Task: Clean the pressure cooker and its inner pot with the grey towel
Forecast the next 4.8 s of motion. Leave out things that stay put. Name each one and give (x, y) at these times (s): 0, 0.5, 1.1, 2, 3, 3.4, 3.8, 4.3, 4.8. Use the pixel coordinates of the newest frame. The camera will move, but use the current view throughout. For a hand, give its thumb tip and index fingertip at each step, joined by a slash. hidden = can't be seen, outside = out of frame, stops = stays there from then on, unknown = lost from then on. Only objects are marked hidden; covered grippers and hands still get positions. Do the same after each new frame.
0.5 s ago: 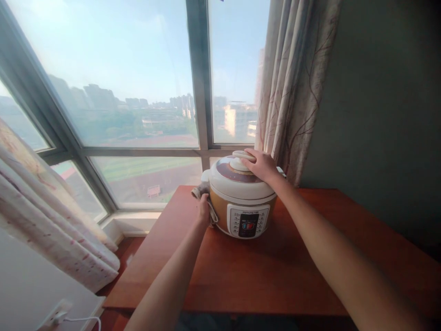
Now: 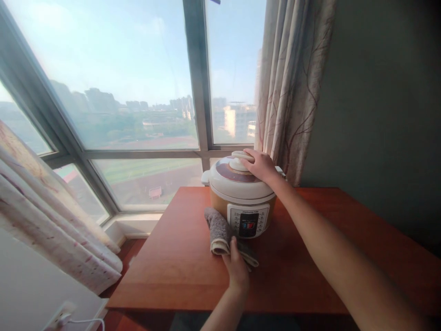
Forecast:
grey towel: (220, 234) (243, 257) (218, 203) (245, 185) hidden hidden (206, 178) (205, 181) (205, 182)
left hand: (234, 237)/(234, 236) (233, 244)/(239, 239) (234, 213)/(219, 199) (269, 221)/(280, 194) unknown
right hand: (242, 160)/(242, 152) (242, 160)/(243, 151) (242, 160)/(242, 151) (262, 147)/(260, 146) (263, 162)/(260, 157) (260, 159)/(257, 155) (249, 153)/(248, 151) (232, 159)/(238, 153) (234, 157)/(240, 154)

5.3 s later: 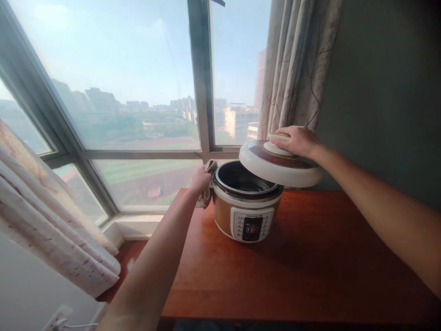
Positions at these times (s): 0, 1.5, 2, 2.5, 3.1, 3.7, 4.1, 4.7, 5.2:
grey towel: (207, 184) (207, 183) (208, 183) (202, 173) (214, 168) (222, 158) (224, 154) (225, 153) (216, 132)
white and brown cooker lid: (280, 160) (332, 245) stops
gold and white pressure cooker body: (247, 213) (247, 213) (247, 213) (247, 213) (247, 213) (247, 207) (246, 194) (252, 188) (252, 188)
dark-lined inner pot: (243, 181) (243, 181) (243, 181) (243, 181) (243, 181) (246, 174) (244, 166) (243, 166) (246, 150)
left hand: (214, 175)/(215, 172) (212, 174)/(214, 172) (212, 173)/(212, 172) (202, 163)/(204, 165) (223, 173)/(221, 165) (221, 168)/(220, 163) (222, 161)/(220, 157) (222, 161)/(221, 155) (220, 139)/(215, 134)
right hand: (272, 143)/(275, 135) (323, 220)/(327, 213) (319, 221)/(324, 214) (295, 182)/(293, 182) (272, 176)/(274, 179) (272, 174)/(272, 175) (268, 166)/(269, 170) (267, 166)/(268, 168) (272, 144)/(272, 144)

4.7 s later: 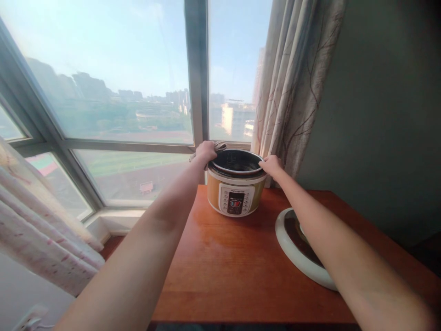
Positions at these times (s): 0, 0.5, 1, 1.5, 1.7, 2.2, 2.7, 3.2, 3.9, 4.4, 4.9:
grey towel: (218, 149) (209, 126) (186, 161) (190, 237) (193, 235) (193, 232) (192, 221) (193, 220) (213, 223) (229, 226) (241, 244)
dark-lined inner pot: (236, 163) (239, 147) (250, 185) (242, 258) (241, 254) (239, 251) (233, 242) stops
left hand: (215, 157)/(214, 151) (213, 134)/(208, 128) (200, 159)/(195, 153) (198, 230)/(200, 224) (198, 227)/(201, 221) (199, 224)/(200, 221) (200, 218)/(200, 215) (203, 216)/(203, 215) unknown
right hand: (261, 165)/(261, 167) (267, 141)/(266, 142) (296, 170)/(290, 159) (283, 242)/(279, 228) (279, 240)/(276, 226) (277, 238)/(274, 225) (273, 233)/(268, 221) (270, 233)/(264, 222) (270, 229)/(266, 220) (273, 228)/(270, 219) (275, 228)/(270, 221)

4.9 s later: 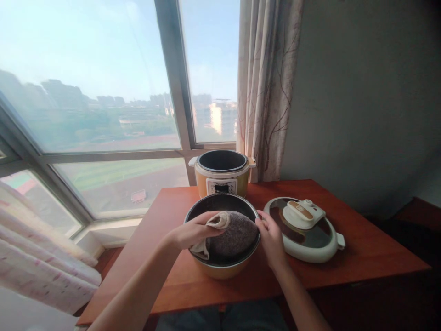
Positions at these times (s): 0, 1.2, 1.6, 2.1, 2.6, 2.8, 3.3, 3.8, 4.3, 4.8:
grey towel: (226, 234) (229, 266) (230, 270) (229, 275) (237, 274) (238, 269) (227, 276) (225, 265) (234, 268) (231, 269)
left hand: (226, 233)/(232, 222) (205, 258)/(228, 249) (199, 255)/(217, 243) (195, 271)/(224, 252) (202, 273)/(228, 259) (205, 273)/(226, 262) (194, 266)/(211, 249) (196, 254)/(207, 248) (184, 241)/(192, 246) (188, 258)/(197, 246)
right hand: (258, 217)/(255, 212) (247, 262)/(236, 256) (245, 281)/(233, 262) (250, 289)/(231, 276) (261, 241)/(259, 233) (261, 230)/(258, 229) (239, 278)/(233, 246) (222, 281)/(226, 264) (236, 284)/(238, 268) (227, 287)/(230, 274)

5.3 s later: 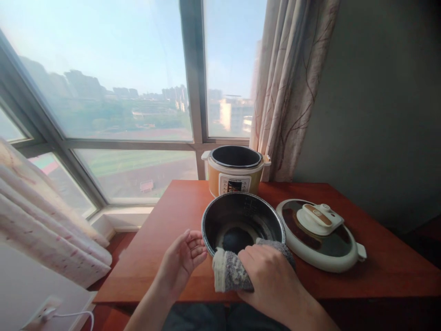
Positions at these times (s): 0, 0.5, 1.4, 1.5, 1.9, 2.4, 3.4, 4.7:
grey towel: (241, 268) (234, 266) (244, 264) (244, 264) (237, 262) (239, 269) (230, 261) (237, 265)
dark-lined inner pot: (243, 232) (238, 230) (235, 231) (235, 231) (236, 231) (233, 230) (240, 229) (240, 229)
left hand: (198, 232)/(202, 239) (206, 229)/(197, 245) (176, 228)/(195, 222) (178, 229)/(194, 223) (214, 244)/(207, 262) (201, 219)/(191, 233) (209, 228)/(199, 247) (210, 222)/(197, 239)
right hand: (241, 283)/(243, 274) (229, 289)/(234, 272) (243, 278)/(245, 266) (244, 280)/(245, 266) (232, 276)/(237, 266) (241, 285)/(245, 268) (223, 275)/(229, 264) (236, 288)/(242, 267)

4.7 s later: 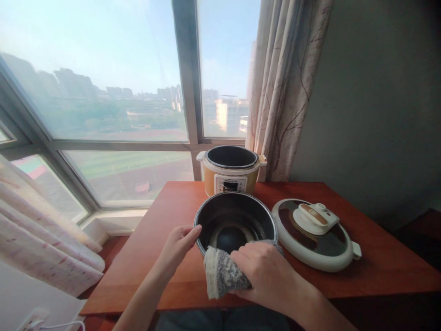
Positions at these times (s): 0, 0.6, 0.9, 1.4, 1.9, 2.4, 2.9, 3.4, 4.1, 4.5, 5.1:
left hand: (204, 226)/(192, 244) (197, 222)/(187, 247) (200, 236)/(193, 270) (208, 237)/(197, 263) (200, 225)/(191, 240) (192, 224)/(187, 250) (206, 243)/(196, 269) (199, 226)/(188, 246) (198, 237)/(198, 265) (207, 242)/(198, 267) (198, 224)/(186, 239)
right hand: (232, 293)/(238, 271) (239, 288)/(245, 274) (239, 288)/(244, 273) (233, 292)/(238, 275) (225, 297)/(231, 273) (234, 290)/(238, 274) (224, 299)/(230, 279) (229, 295)/(236, 271) (228, 286)/(236, 269) (228, 283)/(235, 270) (235, 302)/(242, 274)

